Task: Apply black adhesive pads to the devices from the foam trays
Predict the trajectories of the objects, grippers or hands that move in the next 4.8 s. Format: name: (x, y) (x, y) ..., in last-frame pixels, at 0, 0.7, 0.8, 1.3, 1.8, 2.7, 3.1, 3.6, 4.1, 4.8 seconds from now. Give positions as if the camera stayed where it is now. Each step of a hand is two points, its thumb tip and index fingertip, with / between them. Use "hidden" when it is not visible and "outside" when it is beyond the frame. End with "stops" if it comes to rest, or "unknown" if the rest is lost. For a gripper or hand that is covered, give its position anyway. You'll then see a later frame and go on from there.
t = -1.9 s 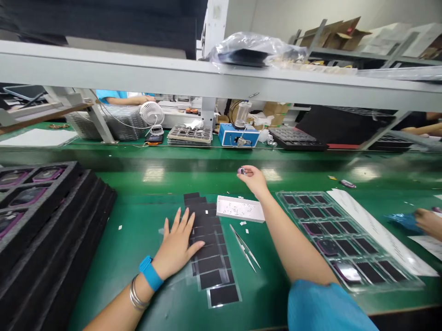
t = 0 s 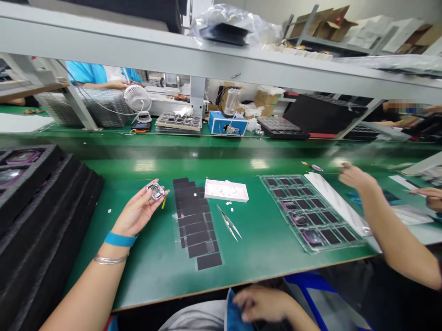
purple watch-like device with yellow battery: (156, 191) (159, 192) (158, 192) (159, 193) (160, 193) (158, 193) (157, 193) (167, 203) (166, 205) (175, 210)
shallow white parts tray: (227, 190) (227, 190) (227, 190) (244, 185) (246, 187) (246, 187) (246, 187) (246, 187) (232, 199) (226, 199)
metal tweezers: (229, 222) (265, 219) (266, 220) (270, 224) stops
left hand: (154, 189)/(157, 181) (157, 190)/(159, 182) (157, 191)/(159, 182) (156, 191)/(159, 184) (158, 192)/(160, 184) (157, 191)/(159, 185) (156, 190)/(158, 185) (163, 205)/(170, 191) (164, 209)/(170, 189) (178, 218)/(178, 201)
right hand: outside/(235, 323) (264, 223)/(262, 210) (248, 209)/(249, 188) (248, 197)/(248, 187) (206, 172)/(202, 169) (219, 201)/(213, 201) (190, 213)/(191, 195) (219, 185)/(218, 178) (228, 202)/(237, 187) (183, 207)/(178, 206)

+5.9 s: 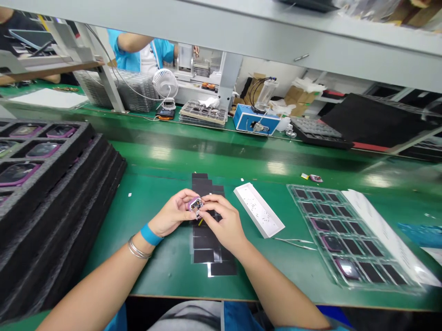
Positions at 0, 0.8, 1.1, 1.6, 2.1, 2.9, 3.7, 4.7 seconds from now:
purple watch-like device with yellow battery: (196, 205) (197, 205) (197, 205) (199, 204) (191, 199) (202, 217) (195, 197) (194, 200)
left hand: (199, 216)/(197, 198) (199, 210)/(198, 196) (198, 210)/(197, 196) (202, 213)/(199, 197) (191, 201)/(191, 190) (203, 217)/(207, 208) (195, 193)/(197, 188) (196, 195)/(196, 191)
right hand: (203, 211)/(199, 212) (232, 202)/(230, 205) (229, 201)/(226, 200) (206, 207)/(202, 212) (201, 213)/(193, 200) (208, 208)/(202, 200) (210, 207)/(206, 206) (205, 207)/(204, 210)

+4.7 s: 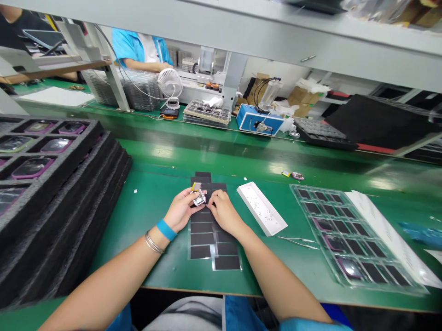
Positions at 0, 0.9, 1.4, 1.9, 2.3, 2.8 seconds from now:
purple watch-like device with yellow battery: (199, 198) (200, 208) (200, 209) (203, 207) (201, 209) (202, 203)
left hand: (200, 192)/(201, 188) (208, 203)/(209, 197) (208, 204)/(209, 199) (207, 205)/(210, 198) (205, 207)/(208, 199) (207, 203)/(208, 192)
right hand: (209, 205)/(207, 207) (205, 210)/(210, 206) (206, 212)/(206, 211) (210, 198)/(209, 198) (206, 203)/(201, 204) (203, 208)/(205, 190)

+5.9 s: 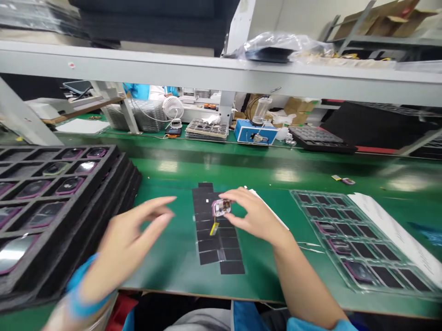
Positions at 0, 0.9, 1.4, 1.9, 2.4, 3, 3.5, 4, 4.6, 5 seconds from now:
purple watch-like device with yellow battery: (221, 208) (203, 206) stops
right hand: (229, 211)/(218, 197) (209, 214)/(207, 214) (208, 215)/(206, 216) (208, 215)/(207, 216) (209, 215)/(206, 215) (209, 214)/(206, 214) (209, 215)/(206, 215) (218, 210)/(217, 212) (212, 211)/(210, 212) (213, 211)/(210, 214)

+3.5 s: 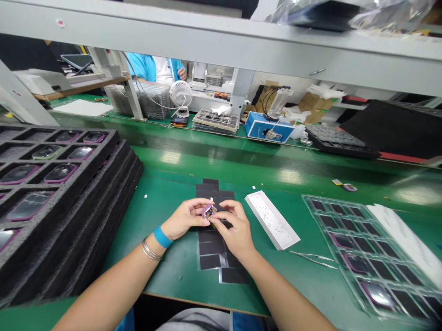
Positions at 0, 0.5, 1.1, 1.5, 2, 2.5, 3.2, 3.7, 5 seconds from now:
purple watch-like device with yellow battery: (209, 212) (209, 211) (209, 211) (209, 212) (209, 211) (210, 211) (210, 215) (210, 224) (202, 207)
left hand: (210, 225)/(212, 203) (211, 221)/(211, 201) (209, 219)/(211, 200) (212, 223)/(213, 202) (212, 220)/(212, 201) (213, 222)/(213, 202) (211, 218)/(214, 204) (218, 220)/(217, 216) (202, 202)/(203, 198)
right hand: (214, 217)/(211, 218) (226, 214)/(224, 215) (219, 213)/(216, 214) (220, 214)/(215, 217) (220, 212)/(217, 215) (219, 215)/(214, 216) (223, 221)/(218, 213) (216, 212)/(211, 209) (213, 211)/(212, 213)

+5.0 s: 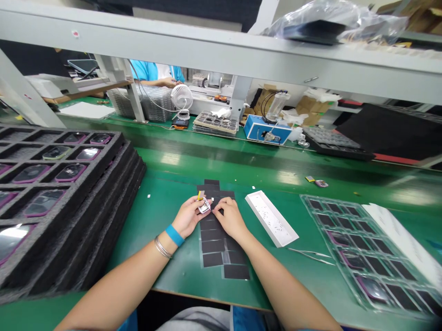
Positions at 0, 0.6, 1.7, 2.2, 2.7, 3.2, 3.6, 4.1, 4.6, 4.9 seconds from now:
purple watch-like device with yellow battery: (204, 206) (203, 207) (207, 215) (212, 215) (209, 211) (212, 213) (212, 212) (207, 201) (200, 204) outside
left hand: (205, 201)/(205, 197) (205, 201)/(204, 198) (213, 211)/(214, 206) (218, 218)/(218, 209) (211, 208)/(215, 201) (217, 216)/(220, 206) (219, 215)/(220, 205) (212, 209)/(210, 193) (200, 216)/(195, 198) (27, 202)/outside
right hand: (214, 210)/(213, 213) (222, 207)/(221, 210) (212, 217)/(215, 212) (219, 207)/(216, 207) (213, 215)/(209, 216) (211, 221)/(212, 202) (211, 221)/(211, 201) (223, 204)/(225, 196) (223, 207)/(224, 199) (220, 209)/(222, 200)

